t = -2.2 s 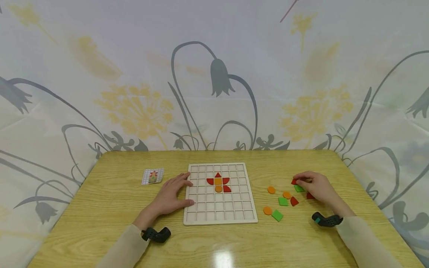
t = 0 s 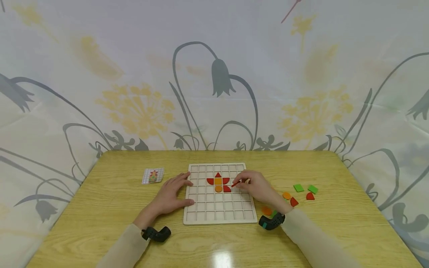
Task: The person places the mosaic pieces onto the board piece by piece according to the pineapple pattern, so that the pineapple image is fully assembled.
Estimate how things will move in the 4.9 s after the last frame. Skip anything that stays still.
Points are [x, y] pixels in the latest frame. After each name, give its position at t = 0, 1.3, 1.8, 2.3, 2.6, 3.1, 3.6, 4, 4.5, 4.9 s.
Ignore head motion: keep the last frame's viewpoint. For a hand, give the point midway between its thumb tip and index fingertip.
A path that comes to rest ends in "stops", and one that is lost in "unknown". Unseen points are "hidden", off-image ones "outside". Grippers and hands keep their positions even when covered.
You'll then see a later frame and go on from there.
red quarter-circle mosaic piece: [236, 184] [213, 187] [210, 188] stops
right hand: [236, 183] [216, 189] [212, 191] [213, 191] [213, 191] [213, 190] [223, 182] [255, 177] [294, 180] [300, 185]

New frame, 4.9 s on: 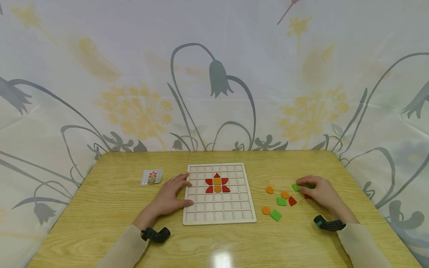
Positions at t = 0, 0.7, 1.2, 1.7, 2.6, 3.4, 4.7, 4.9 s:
green square mosaic piece: [296, 188] [297, 188] [297, 186] [281, 187] [237, 191] [221, 199] [218, 198] [218, 198]
right hand: [298, 184] [297, 186] [296, 184] [280, 186] [237, 192] [222, 199] stops

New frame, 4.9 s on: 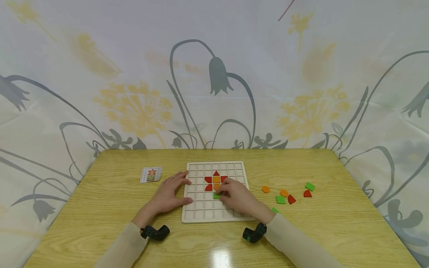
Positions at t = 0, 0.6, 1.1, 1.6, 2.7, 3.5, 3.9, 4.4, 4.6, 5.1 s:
orange round mosaic piece: [265, 190] [265, 190] [265, 190] [265, 189] [266, 190] [265, 186] [255, 187] [236, 195] [230, 197] [228, 195]
right hand: [219, 195] [226, 191] [253, 182] [264, 186] [264, 189] [263, 186] [253, 188] [236, 196] [230, 198] [228, 197]

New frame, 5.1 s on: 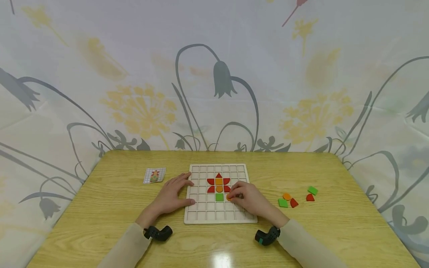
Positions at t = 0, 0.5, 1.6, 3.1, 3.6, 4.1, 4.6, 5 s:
orange round mosaic piece: [287, 197] [287, 197] hidden [286, 194] [287, 188] [275, 187] [251, 189] [228, 195]
right hand: [230, 199] [230, 198] [251, 188] [285, 191] [285, 186] [276, 186] [252, 189] [230, 194]

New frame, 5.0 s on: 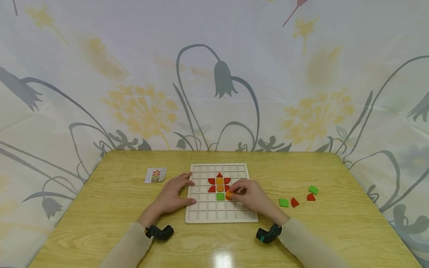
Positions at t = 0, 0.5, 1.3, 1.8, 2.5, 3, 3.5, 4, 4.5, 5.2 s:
orange round mosaic piece: [229, 194] [216, 196] [212, 197] stops
right hand: [231, 194] [216, 196] [213, 198] [213, 198] [220, 192] [247, 190] [264, 204] [266, 211] [266, 209] [262, 204]

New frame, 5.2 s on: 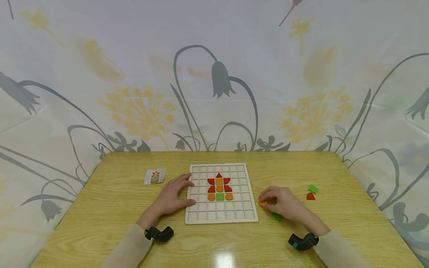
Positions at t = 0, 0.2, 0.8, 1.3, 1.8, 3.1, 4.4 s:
orange round mosaic piece: [263, 204] [258, 203] [235, 205] [223, 207] stops
right hand: [261, 204] [256, 203] [234, 205] [223, 209] [222, 208] [228, 205] [284, 200]

